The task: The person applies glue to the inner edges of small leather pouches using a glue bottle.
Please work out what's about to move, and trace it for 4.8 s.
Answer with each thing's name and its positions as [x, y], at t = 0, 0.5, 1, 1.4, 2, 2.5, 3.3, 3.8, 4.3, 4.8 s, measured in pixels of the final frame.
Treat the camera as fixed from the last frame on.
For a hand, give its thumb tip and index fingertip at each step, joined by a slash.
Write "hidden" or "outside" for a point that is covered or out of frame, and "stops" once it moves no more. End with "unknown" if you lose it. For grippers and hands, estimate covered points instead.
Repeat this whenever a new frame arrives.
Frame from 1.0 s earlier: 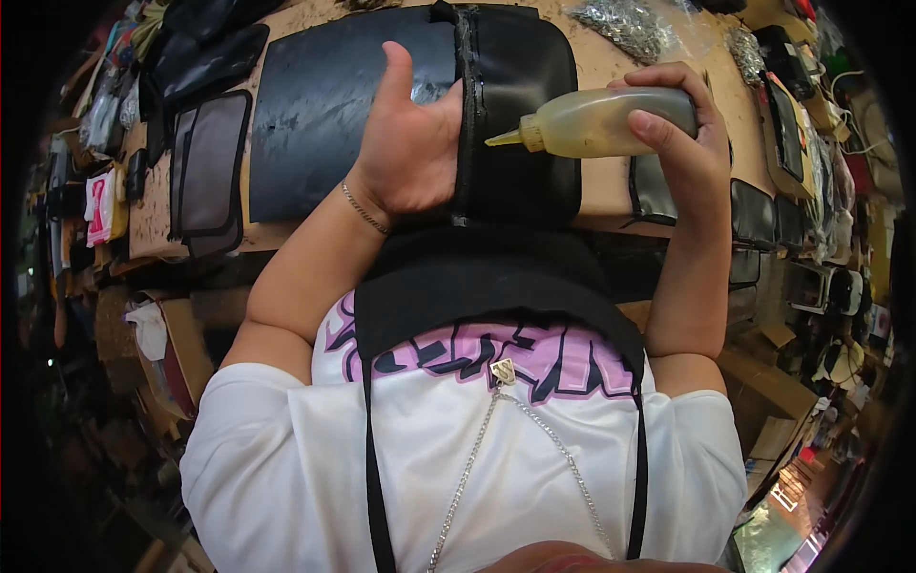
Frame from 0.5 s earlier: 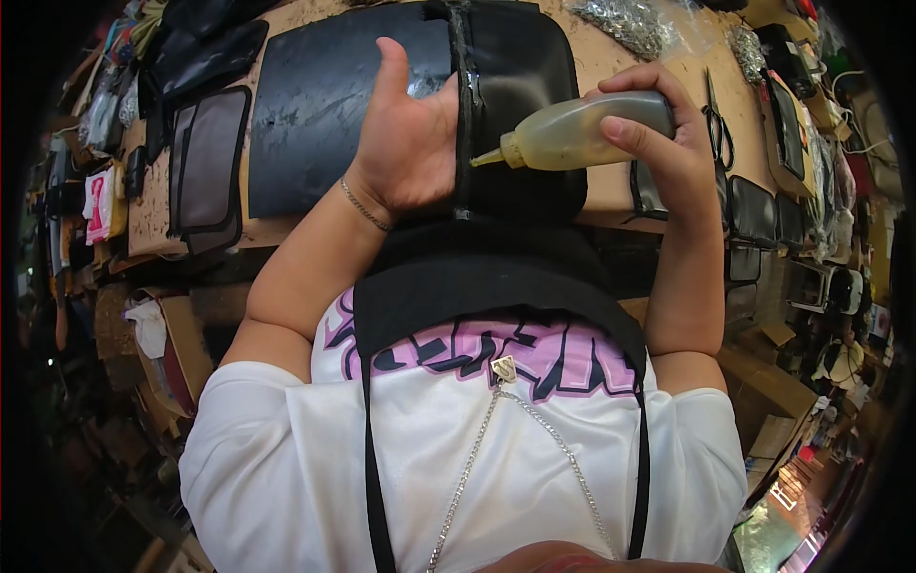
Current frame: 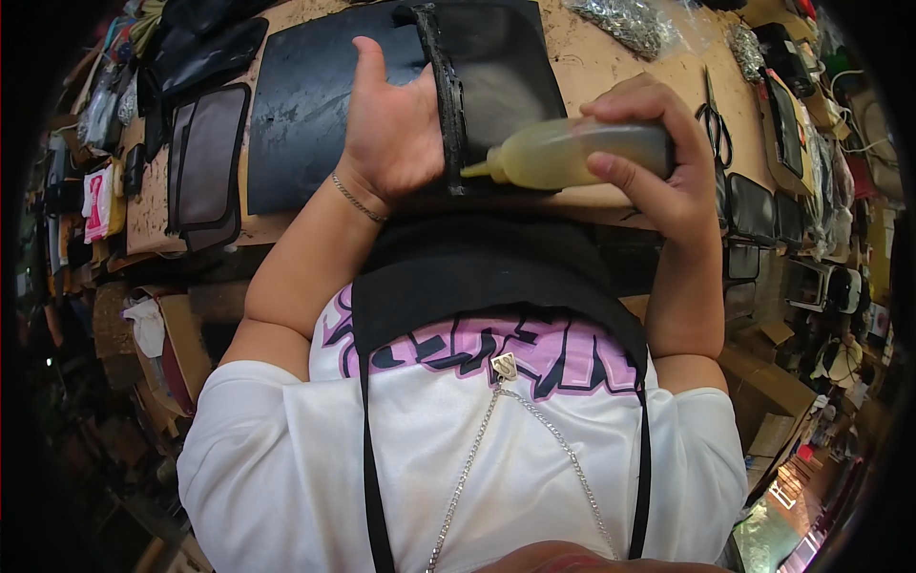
glue squeeze bottle: [577, 153] [572, 167] [687, 108] [588, 163] [572, 175] [560, 197] [648, 140] [658, 129] [629, 108] [583, 153]
black leather pouch: [498, 89] [492, 90] [487, 94] [503, 95] [501, 95] [495, 96] [483, 98] [487, 98] [506, 108] [501, 103]
left hand: [356, 37]/[499, 50] [352, 34]/[492, 48] [343, 38]/[476, 47] [374, 38]/[503, 63] [373, 39]/[502, 60] [361, 36]/[488, 54] [346, 46]/[474, 55] [350, 47]/[480, 56] [369, 42]/[506, 64] [369, 45]/[508, 69]
right hand: [590, 160]/[602, 116] [586, 179]/[598, 135] [688, 127]/[715, 97] [606, 171]/[620, 131] [587, 182]/[599, 146] [579, 209]/[585, 167] [662, 125]/[670, 122] [682, 129]/[687, 110] [650, 137]/[669, 95] [596, 152]/[608, 118]

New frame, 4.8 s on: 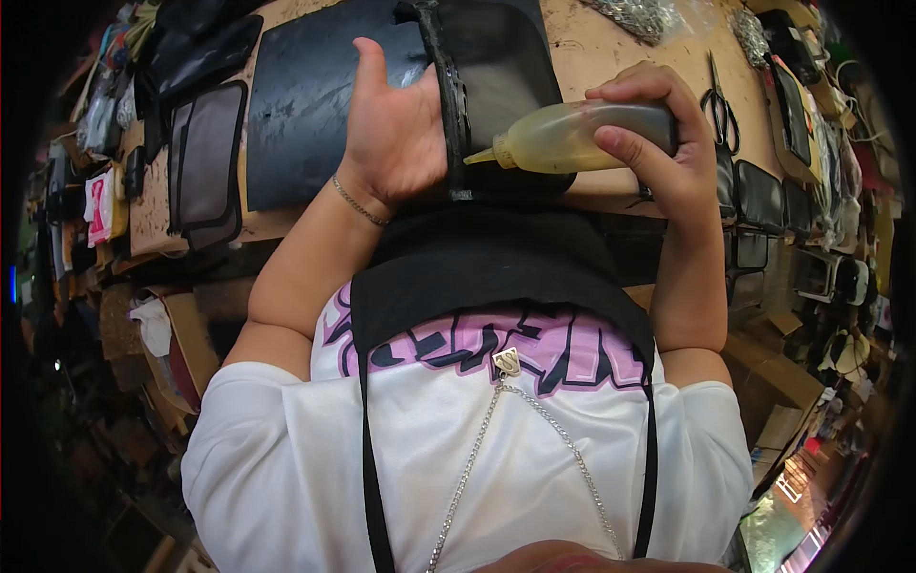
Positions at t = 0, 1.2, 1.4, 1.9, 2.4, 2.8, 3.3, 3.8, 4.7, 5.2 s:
glue squeeze bottle: [584, 138] [592, 160] [681, 58] [644, 71] [614, 82] stops
black leather pouch: [498, 89] [484, 77] [475, 78] [704, 143] [695, 330] [654, 313] [664, 311] [665, 310] [703, 306] [703, 306]
left hand: [359, 36]/[504, 54] [335, 37]/[483, 42] [332, 35]/[472, 36] [560, 9]/[650, 104] [627, 101]/[638, 149] [637, 111]/[632, 142] [622, 106]/[620, 134] [619, 108]/[620, 133] [616, 117]/[619, 134] [613, 114]/[616, 132]
right hand: [597, 136]/[609, 100] [626, 152]/[639, 115] [719, 84]/[725, 74] [676, 144]/[677, 102] [692, 334]/[684, 313] [638, 298]/[634, 293] [642, 297]/[656, 284] [642, 297]/[667, 284] [722, 251]/[714, 241] [768, 214]/[774, 215]

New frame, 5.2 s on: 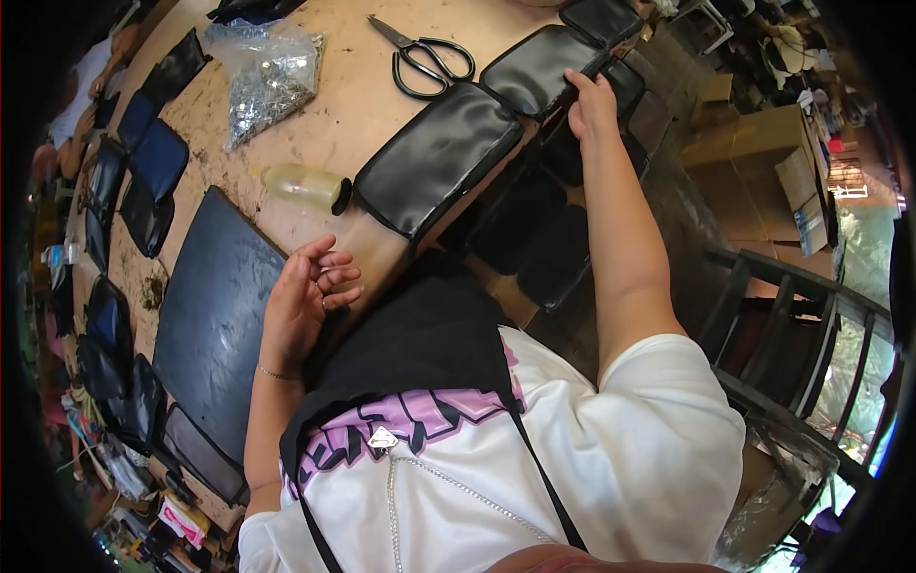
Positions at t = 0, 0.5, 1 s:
black leather pouch: [541, 69] [542, 23] [480, 49]
left hand: [299, 256]/[331, 239] [305, 232]/[345, 203] [313, 234]/[337, 197]
right hand: [568, 69]/[578, 58] [564, 41]/[595, 15] [506, 84]/[531, 44]

